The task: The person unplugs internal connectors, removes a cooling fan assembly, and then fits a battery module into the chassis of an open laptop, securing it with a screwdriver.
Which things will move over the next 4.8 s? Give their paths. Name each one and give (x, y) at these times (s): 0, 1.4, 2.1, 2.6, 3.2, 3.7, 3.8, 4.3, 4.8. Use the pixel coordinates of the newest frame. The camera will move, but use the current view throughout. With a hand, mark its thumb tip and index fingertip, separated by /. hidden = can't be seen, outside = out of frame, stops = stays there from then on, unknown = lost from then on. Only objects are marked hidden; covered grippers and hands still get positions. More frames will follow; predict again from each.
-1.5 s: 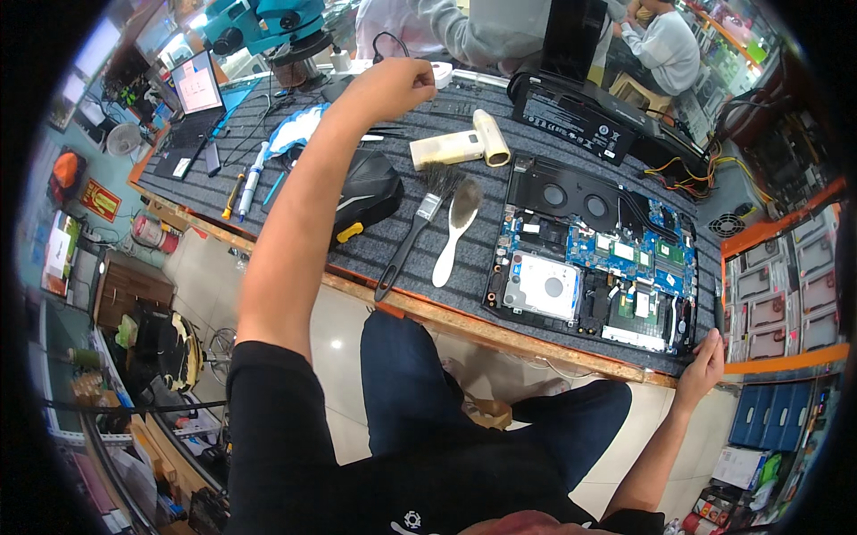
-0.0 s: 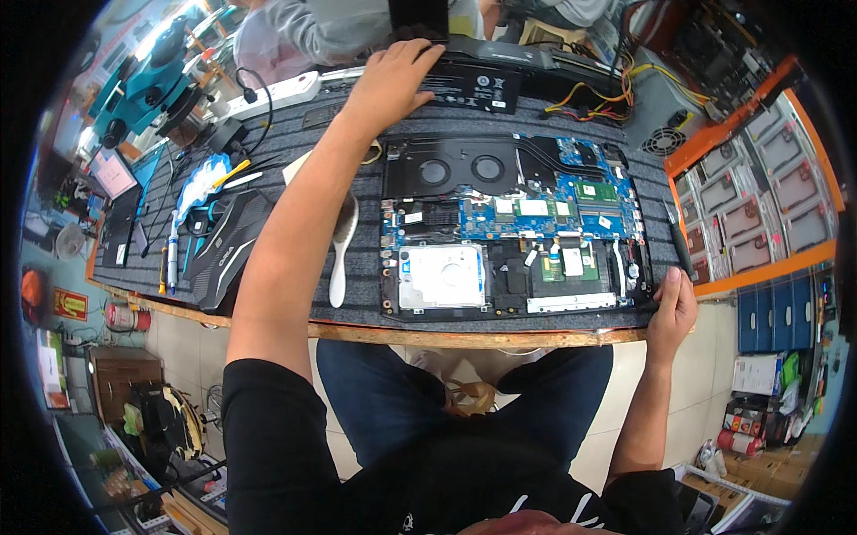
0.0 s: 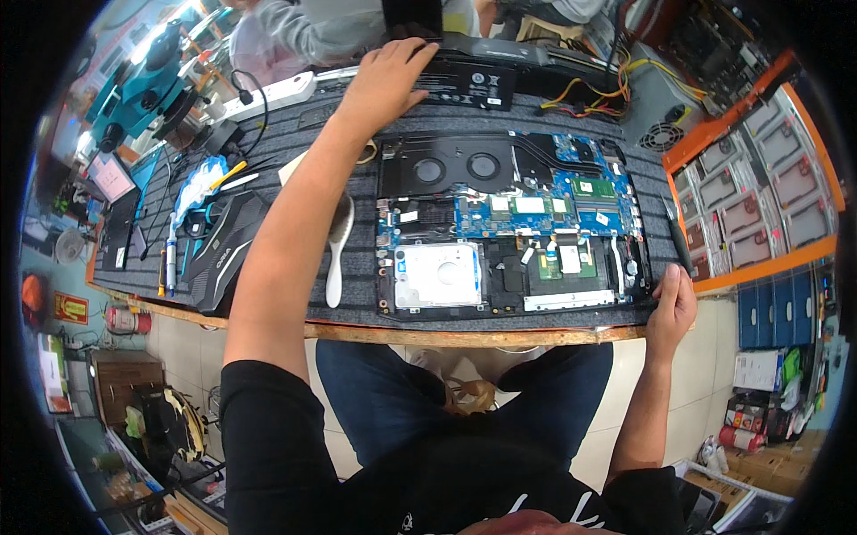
black laptop battery: (459, 84) (588, 248) (570, 260) (567, 266) (567, 265) (566, 263) (570, 264) (574, 272) (576, 271)
left hand: (421, 90)/(435, 45) (547, 237)/(528, 202) (561, 259)/(558, 230) (564, 265)/(559, 235) (559, 260)/(554, 226) (501, 251)/(506, 218) (505, 250)/(509, 217) (497, 256)/(496, 220) (492, 252)/(491, 219)
right hand: (672, 266)/(660, 292) (681, 254)/(678, 225) (642, 259)/(651, 219) (640, 264)/(649, 219) (639, 262)/(647, 220) (637, 259)/(642, 216) (639, 261)/(644, 218) (634, 265)/(637, 225) (633, 263)/(634, 225)

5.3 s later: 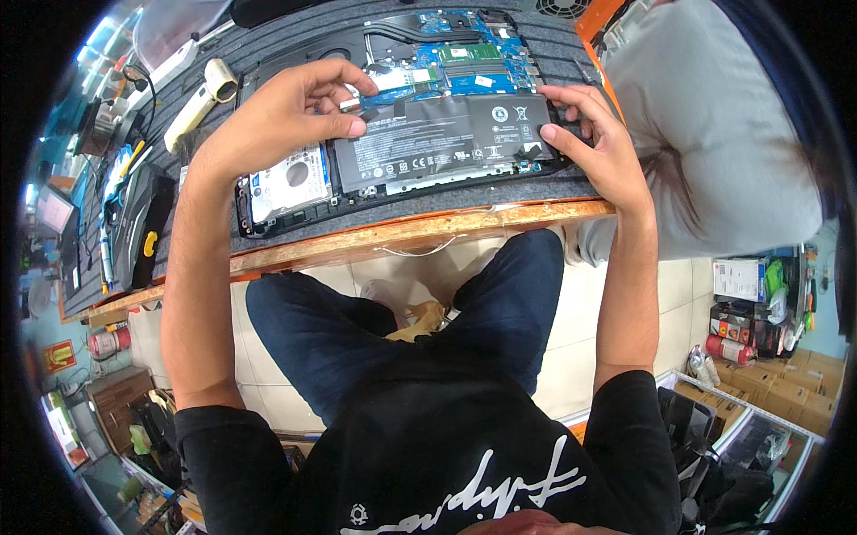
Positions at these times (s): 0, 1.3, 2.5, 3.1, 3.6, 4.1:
black laptop battery: (442, 139) (451, 169) (459, 166) (459, 164) (457, 163) (449, 168)
left hand: (360, 138)/(369, 101) (349, 224)/(352, 132) (351, 217)/(333, 139) (348, 216)/(340, 133) (348, 213)/(338, 131) (341, 215)/(341, 143)
right hand: (542, 133)/(540, 94) (550, 149)/(543, 111) (555, 151)/(550, 110) (556, 153)/(551, 108) (552, 148)/(552, 98) (546, 153)/(541, 106)

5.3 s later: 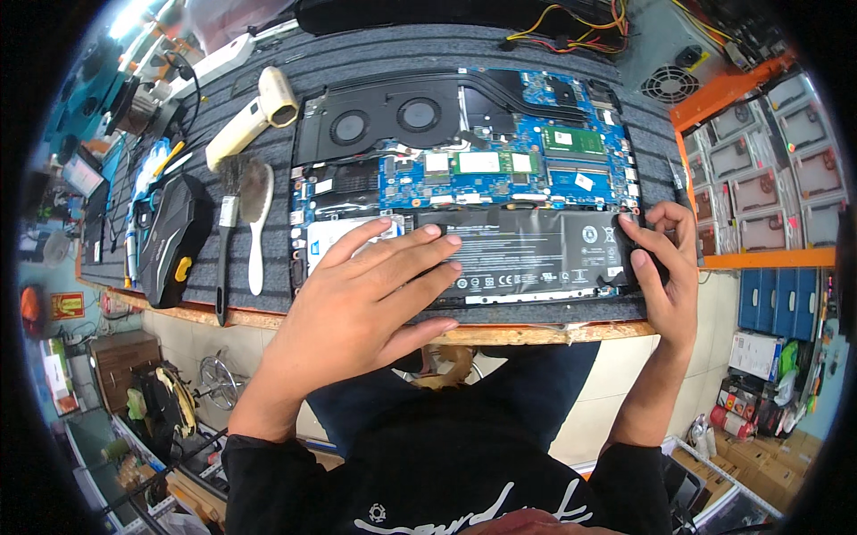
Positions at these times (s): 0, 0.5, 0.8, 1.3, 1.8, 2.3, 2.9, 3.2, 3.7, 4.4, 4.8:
dark-handled screwdriver: (682, 194) (682, 194) (682, 194) (705, 214) (701, 216) (702, 220) (699, 219) (694, 217) (715, 247) (498, 427) (524, 424)
left hand: (438, 325)/(446, 274) (435, 320)/(437, 273) (437, 325)/(447, 274) (230, 116)/(225, 98) (244, 85)/(243, 80) (242, 82)/(241, 80) (490, 212)/(490, 196) (502, 239)/(502, 227) (374, 284)/(357, 268) (392, 395)/(387, 385) (420, 394)/(422, 384)
right hand: (634, 257)/(626, 223) (639, 256)/(626, 234) (653, 247)/(645, 225) (698, 221)/(706, 208) (701, 226)/(702, 212) (699, 226)/(704, 212) (693, 225)/(698, 213) (689, 224)/(695, 210) (703, 267)/(712, 241) (517, 434)/(527, 403) (543, 428)/(610, 371)

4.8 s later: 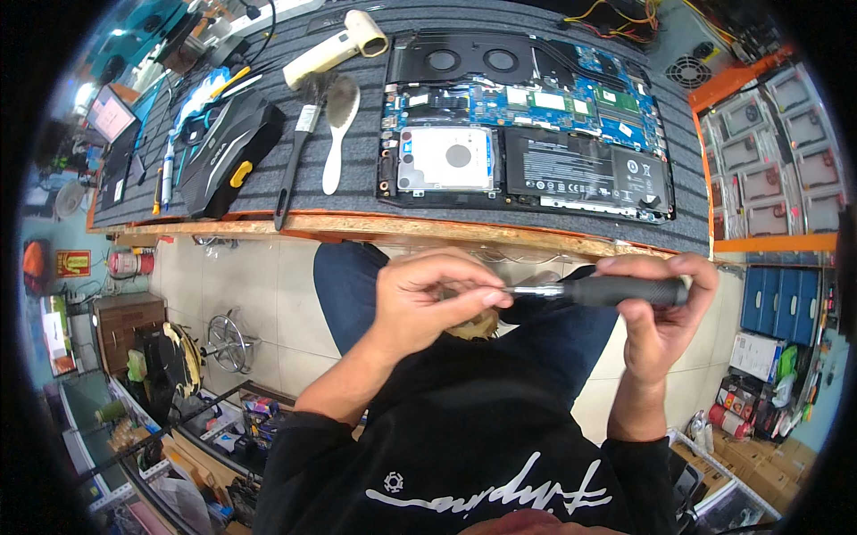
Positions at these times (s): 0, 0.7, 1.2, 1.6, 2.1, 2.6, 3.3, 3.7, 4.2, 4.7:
dark-handled screwdriver: (605, 290) (627, 230) (729, 158) (715, 149) (706, 136) (700, 128) (696, 128) (696, 121) stops
left hand: (490, 294)/(494, 282) (416, 236)/(459, 219) (564, 289)/(591, 238) (560, 274)/(580, 229) (563, 269)/(582, 224) (530, 187)/(542, 154) (495, 136)/(502, 115) (569, 171)/(575, 155) (575, 169)/(580, 159) (485, 217)/(481, 197)
right hand: (613, 309)/(662, 255) (616, 239)/(718, 180) (728, 160)/(779, 156) (703, 150)/(761, 135) (680, 152)/(732, 111) (675, 142)/(723, 100) (671, 133)/(723, 96) (682, 134)/(720, 92) (670, 130)/(717, 89) (676, 127)/(715, 85)

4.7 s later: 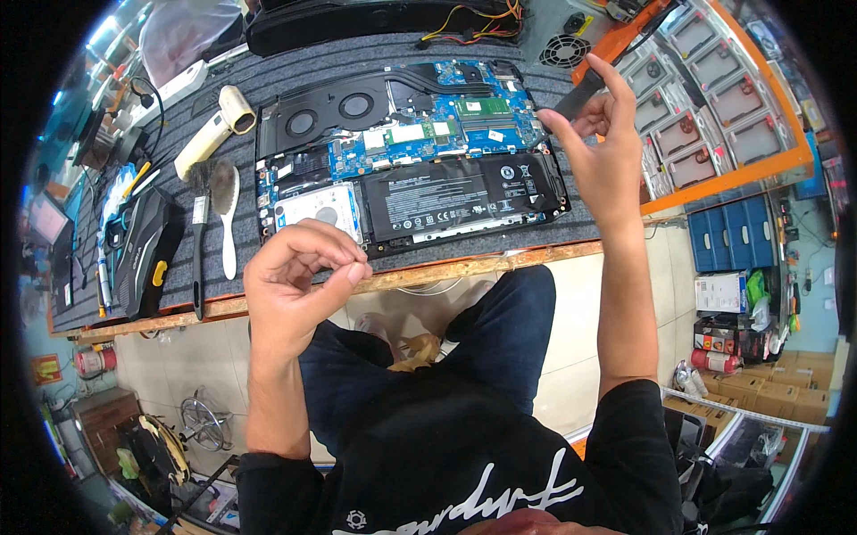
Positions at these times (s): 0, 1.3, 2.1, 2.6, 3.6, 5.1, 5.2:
dark-handled screwdriver: (573, 102) (573, 101) (471, 161) (456, 168) (413, 189) (402, 206) (410, 208)
left hand: (360, 271)/(349, 255) (326, 272)/(328, 261) unknown
right hand: (554, 116)/(589, 58) (556, 121)/(594, 64) (470, 197)/(610, 46) (449, 188)/(593, 61) (407, 232)/(406, 146) (406, 193)/(436, 166) (414, 186)/(448, 161)

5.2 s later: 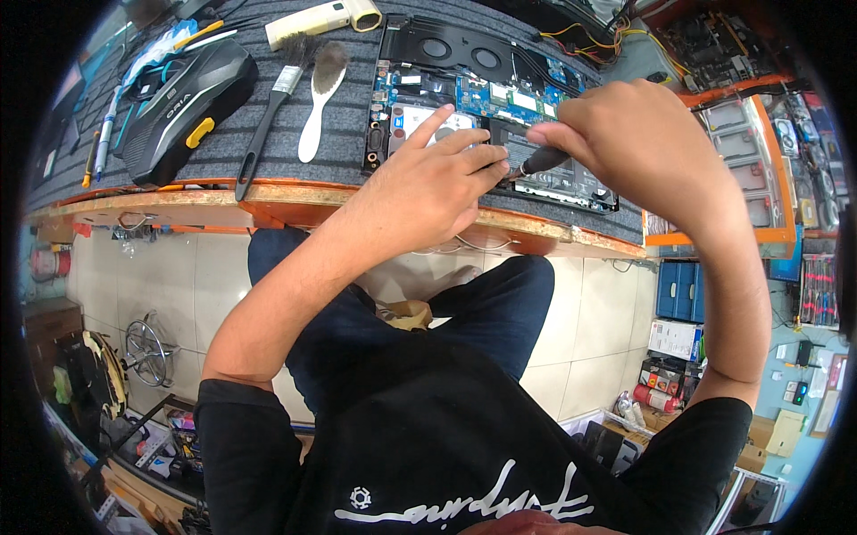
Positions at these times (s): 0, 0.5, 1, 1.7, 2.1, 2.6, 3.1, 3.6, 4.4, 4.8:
open laptop chassis: (489, 110) (489, 110) (489, 110) (489, 110) (489, 110) (471, 114) (484, 148) (471, 186) (498, 192) (491, 197)
dark-handled screwdriver: (546, 156) (538, 160) (545, 152) (645, 111) (629, 173) (636, 172) stops
left hand: (469, 194)/(503, 168) (388, 114)/(410, 76) (390, 115)/(401, 84) (386, 117)/(397, 86) (378, 93)/(388, 66) (472, 33)/(421, 30) (462, 60)/(395, 52) (417, 129)/(350, 176) (496, 198)/(485, 174) (407, 328)/(398, 284)
right hand: (558, 141)/(584, 135) (565, 149)/(579, 128) (564, 148)/(560, 130) (646, 121)/(638, 97) (627, 177)/(636, 166) (494, 262)/(476, 245) (512, 243)/(471, 244) (572, 249)/(550, 273) (615, 225)/(612, 211) (594, 264)/(587, 240)

